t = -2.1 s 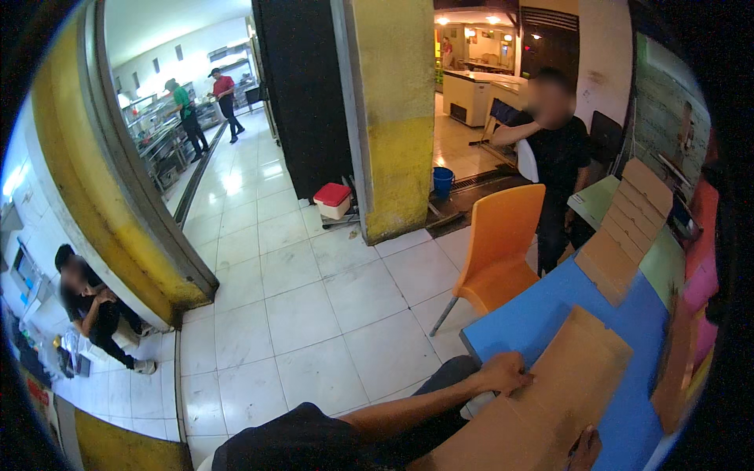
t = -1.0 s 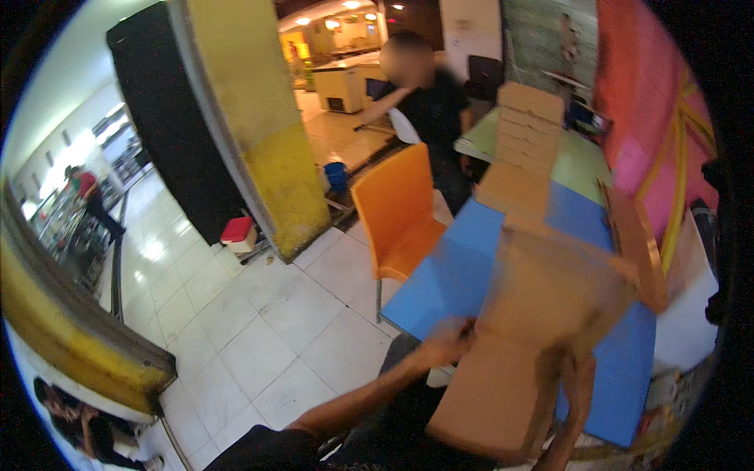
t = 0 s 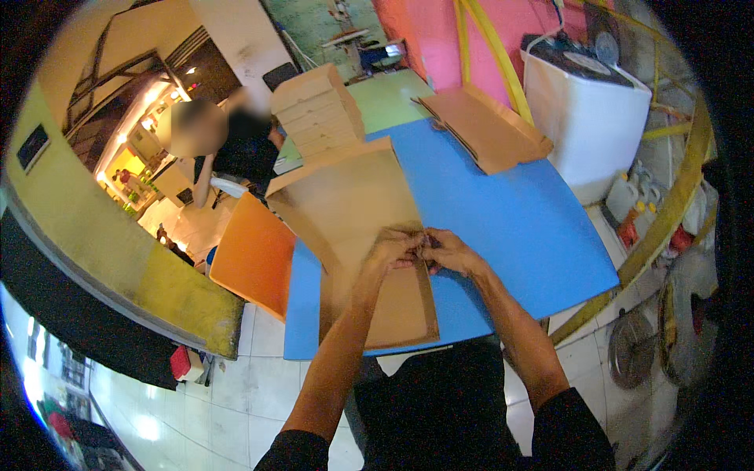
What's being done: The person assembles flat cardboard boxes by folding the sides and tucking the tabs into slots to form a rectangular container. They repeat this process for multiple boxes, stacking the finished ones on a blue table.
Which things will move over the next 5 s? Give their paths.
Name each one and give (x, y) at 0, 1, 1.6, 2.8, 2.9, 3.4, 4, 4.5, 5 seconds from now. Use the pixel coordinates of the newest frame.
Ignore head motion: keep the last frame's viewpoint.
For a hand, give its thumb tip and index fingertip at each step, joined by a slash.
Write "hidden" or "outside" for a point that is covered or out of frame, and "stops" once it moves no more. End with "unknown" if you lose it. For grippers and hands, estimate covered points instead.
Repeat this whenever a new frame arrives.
brown cardboard pizza box: (359, 241) (361, 242) (360, 240) (363, 247) (361, 247) (410, 236) (429, 236) (432, 231) (437, 226)
left hand: (418, 238)/(419, 241) (418, 241)/(415, 242) (411, 241)/(415, 240) (411, 249)/(415, 247) (412, 253)/(418, 249) (381, 248)/(372, 244) (390, 267)/(380, 257) (404, 277)/(388, 253) (393, 265)/(385, 257)
right hand: (418, 251)/(416, 246) (424, 240)/(426, 232) (424, 241)/(427, 230) (424, 243)/(429, 231) (423, 242)/(428, 233) (471, 243)/(474, 239) (463, 234)/(467, 225) (392, 261)/(392, 262) (396, 260)/(393, 258)

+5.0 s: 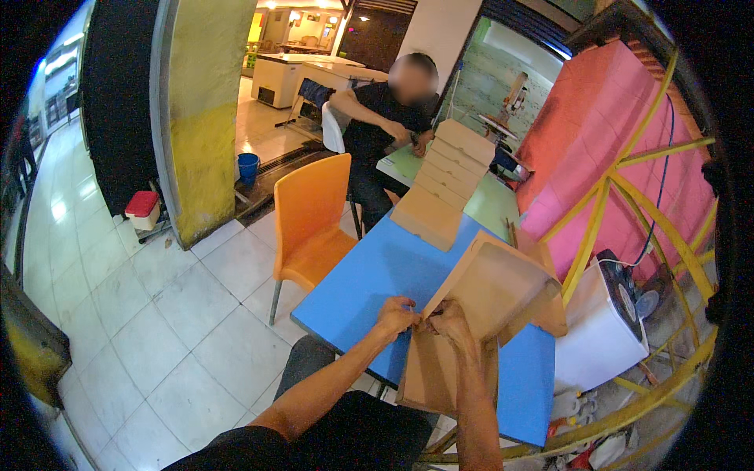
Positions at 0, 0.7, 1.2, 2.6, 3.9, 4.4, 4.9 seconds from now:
brown cardboard pizza box: (474, 320) (475, 320) (471, 323) (464, 331) (430, 328) (410, 317) (389, 300)
left hand: (419, 318)/(415, 306) (417, 312)/(417, 313) (415, 310)/(417, 310) (406, 332)/(410, 292) (381, 349)/(378, 315) (354, 323)/(356, 317) (365, 339)/(383, 339)
right hand: (428, 317)/(428, 314) (428, 315)/(424, 314) (425, 318)/(422, 313) (470, 344)/(476, 347) (441, 395)/(466, 374) (417, 391)/(443, 366) (400, 388)/(431, 357)

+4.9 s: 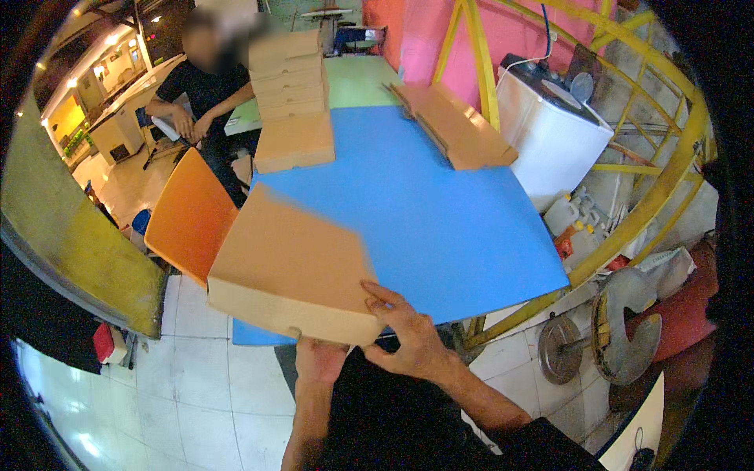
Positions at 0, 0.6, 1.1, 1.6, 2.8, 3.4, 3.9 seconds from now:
brown cardboard pizza box: (295, 266) (348, 255) (328, 244) (291, 146) (293, 128) stops
left hand: (304, 318)/(326, 299) (272, 309)/(279, 286) (281, 301)/(274, 283) (284, 275)/(246, 257) (288, 284)/(279, 274) (278, 283)/(266, 270) (224, 263)/(192, 244)
right hand: (367, 346)/(368, 301) (412, 305)/(399, 274) (400, 291)/(392, 270) (347, 154)/(340, 147) (349, 177)/(360, 154) (392, 211)/(395, 193) (387, 209)/(392, 190)

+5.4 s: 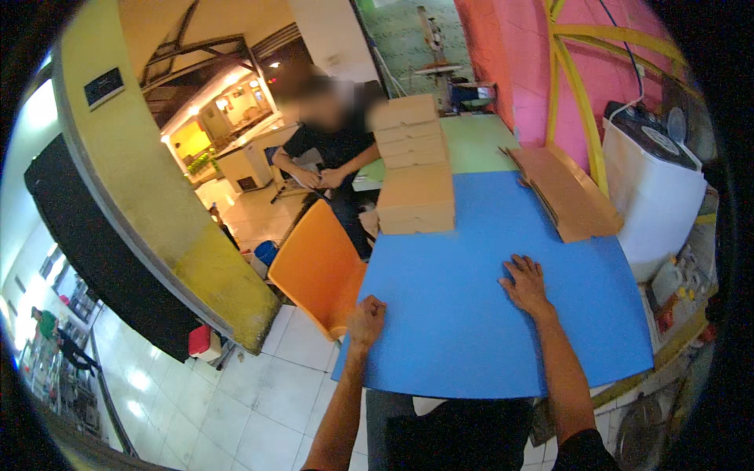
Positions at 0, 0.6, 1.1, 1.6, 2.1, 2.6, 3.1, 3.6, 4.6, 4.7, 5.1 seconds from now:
flat cardboard box blank: (565, 192) (565, 192) (565, 192) (565, 192) (565, 192) (565, 192) (565, 192) (563, 185) (566, 177) (563, 173) (564, 146)
left hand: (384, 303)/(377, 308) (382, 302)/(375, 307) (382, 303)/(375, 308) (378, 298)/(355, 285) (371, 301)/(356, 290) (365, 300)/(363, 299) (374, 300)/(369, 302) stops
right hand: (502, 282)/(508, 264) (501, 280)/(507, 263) (501, 281)/(506, 264) (506, 266)/(524, 232) (457, 322)/(443, 306) (495, 279)/(498, 265) (560, 212)/(566, 216) (552, 217)/(552, 211) (571, 169)/(574, 170) (571, 155)/(575, 156) (585, 131)/(589, 127)

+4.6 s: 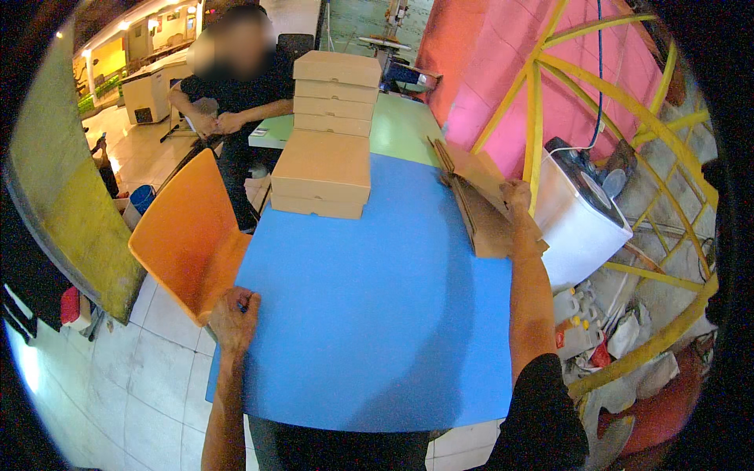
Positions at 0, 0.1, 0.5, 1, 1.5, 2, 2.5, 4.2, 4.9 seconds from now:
flat cardboard box blank: (492, 192) (493, 187) (505, 163) (523, 160) (436, 308) (432, 311) (495, 400) outside outside
left hand: (254, 297)/(249, 300) (255, 296)/(250, 300) (256, 296)/(251, 299) (263, 295)/(257, 298) (176, 231)/(107, 214) (210, 316)/(204, 295) (442, 417)/(430, 295) outside outside
right hand: (502, 187)/(504, 188) (509, 174)/(512, 175) (537, 159)/(542, 157) (612, 292)/(613, 282) (563, 371)/(561, 360) (531, 364)/(542, 348) (623, 331)/(625, 315) (563, 432)/(570, 434) (575, 395)/(584, 388)

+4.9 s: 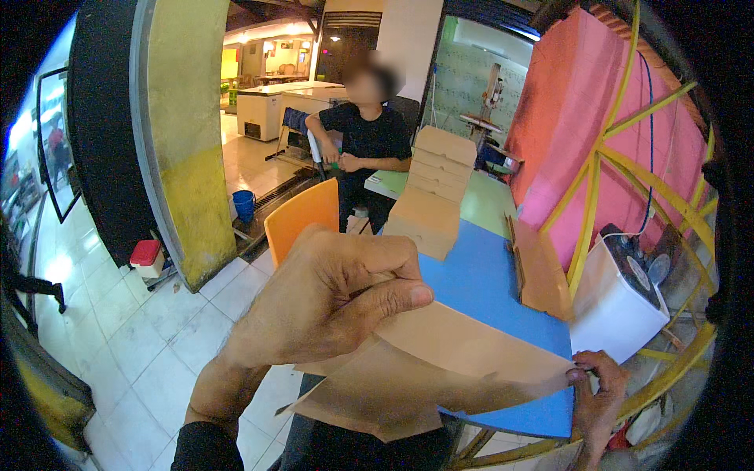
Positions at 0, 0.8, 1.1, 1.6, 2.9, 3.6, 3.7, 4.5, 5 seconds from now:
flat cardboard box blank: (436, 371) (467, 380) (501, 385) (499, 381) (516, 365) (519, 383) (513, 375) (491, 342) (467, 342)
left hand: (425, 295)/(394, 302) (433, 333)/(443, 301) (453, 356)/(467, 326) (452, 292)/(441, 296) (453, 328)/(460, 320) (461, 346)/(460, 355) (449, 340)/(447, 355) (425, 343)/(430, 343) (417, 338)/(417, 335)
right hand: (575, 374)/(580, 363) (622, 350)/(621, 341) (640, 344)/(643, 332) (627, 372)/(652, 331) (633, 328)/(624, 320) (603, 385)/(599, 367) (581, 387)/(577, 369) (543, 371)/(533, 373) (506, 381)/(507, 383)

